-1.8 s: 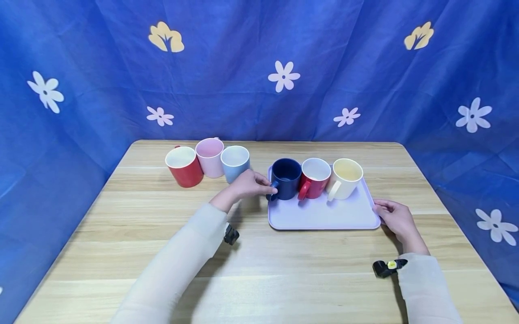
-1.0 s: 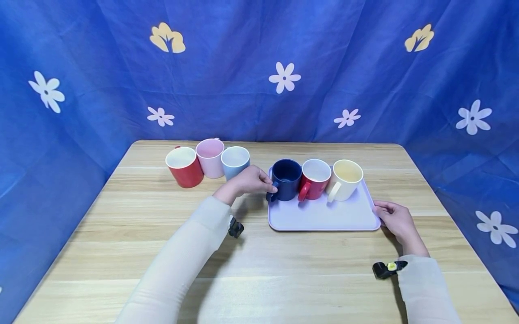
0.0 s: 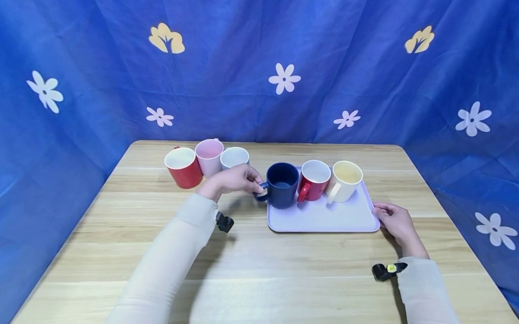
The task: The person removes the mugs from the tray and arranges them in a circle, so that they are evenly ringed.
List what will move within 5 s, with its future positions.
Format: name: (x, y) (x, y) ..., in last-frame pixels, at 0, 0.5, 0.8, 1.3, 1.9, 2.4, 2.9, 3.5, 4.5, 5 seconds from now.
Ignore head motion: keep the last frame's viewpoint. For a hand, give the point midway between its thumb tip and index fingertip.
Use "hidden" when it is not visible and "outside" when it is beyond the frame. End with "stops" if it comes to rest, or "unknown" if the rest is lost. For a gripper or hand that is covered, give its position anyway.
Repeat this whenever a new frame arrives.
dark blue mug: (281, 185) (272, 190) (260, 195) (237, 198) (203, 194) (182, 195) (174, 195) (171, 194) stops
left hand: (247, 192) (234, 197) (221, 201) (197, 204) (162, 203) (140, 205) (132, 205) (131, 203) (129, 199) (128, 180)

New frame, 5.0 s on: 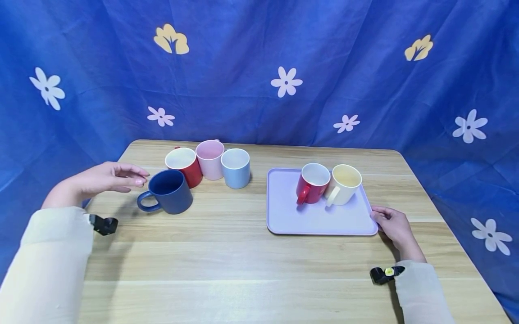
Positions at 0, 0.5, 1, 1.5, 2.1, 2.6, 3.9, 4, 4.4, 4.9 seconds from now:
red mug with white inside: (313, 184) (313, 184) (313, 184) (313, 184) (313, 184) (313, 184) (313, 183) (313, 183) (312, 185) (306, 194)
left hand: (128, 179) (140, 160) (177, 160) (213, 173) (250, 187) (274, 194) (293, 195) (293, 195) (291, 197) (278, 204)

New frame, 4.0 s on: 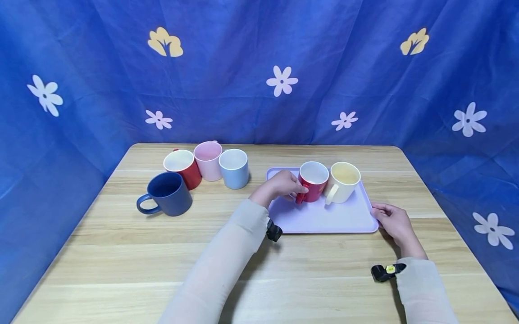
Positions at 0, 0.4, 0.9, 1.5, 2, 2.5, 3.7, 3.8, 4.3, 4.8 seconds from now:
red mug with white inside: (312, 182) (311, 183) (305, 192) (296, 201) (294, 208) (284, 204) (220, 206) (216, 206) (204, 208) (199, 208)
left hand: (292, 194) (289, 196) (276, 204) (263, 211) (259, 217) (246, 213) (184, 219) (180, 220) (168, 223) (162, 223)

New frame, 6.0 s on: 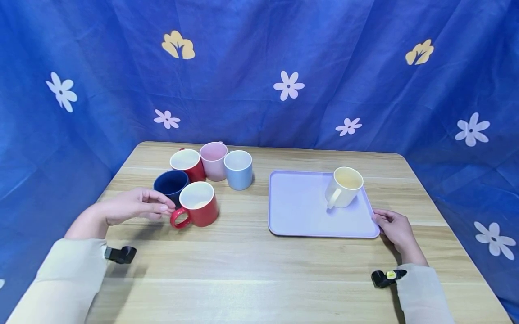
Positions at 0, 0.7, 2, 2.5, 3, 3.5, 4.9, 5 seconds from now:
cream yellow mug: (345, 187) (345, 187) (345, 187) (345, 187) (345, 187) (346, 187) (332, 195) (331, 196)
left hand: (154, 210) (174, 183) (271, 193) (299, 195) (316, 197) (324, 199) (301, 201) (299, 201)

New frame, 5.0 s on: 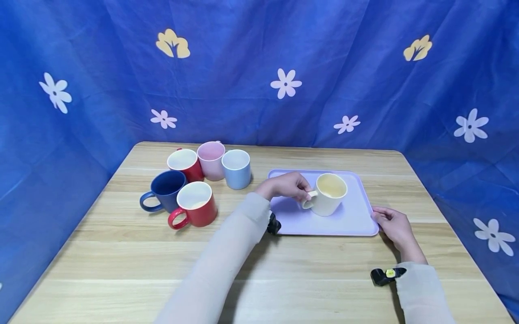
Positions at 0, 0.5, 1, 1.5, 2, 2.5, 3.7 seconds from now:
cream yellow mug: (329, 194) (316, 192) (299, 192) (282, 192) (265, 196) (255, 201) (234, 194)
left hand: (297, 200) (283, 199) (264, 200) (246, 203) (229, 211) (220, 218) (216, 216)

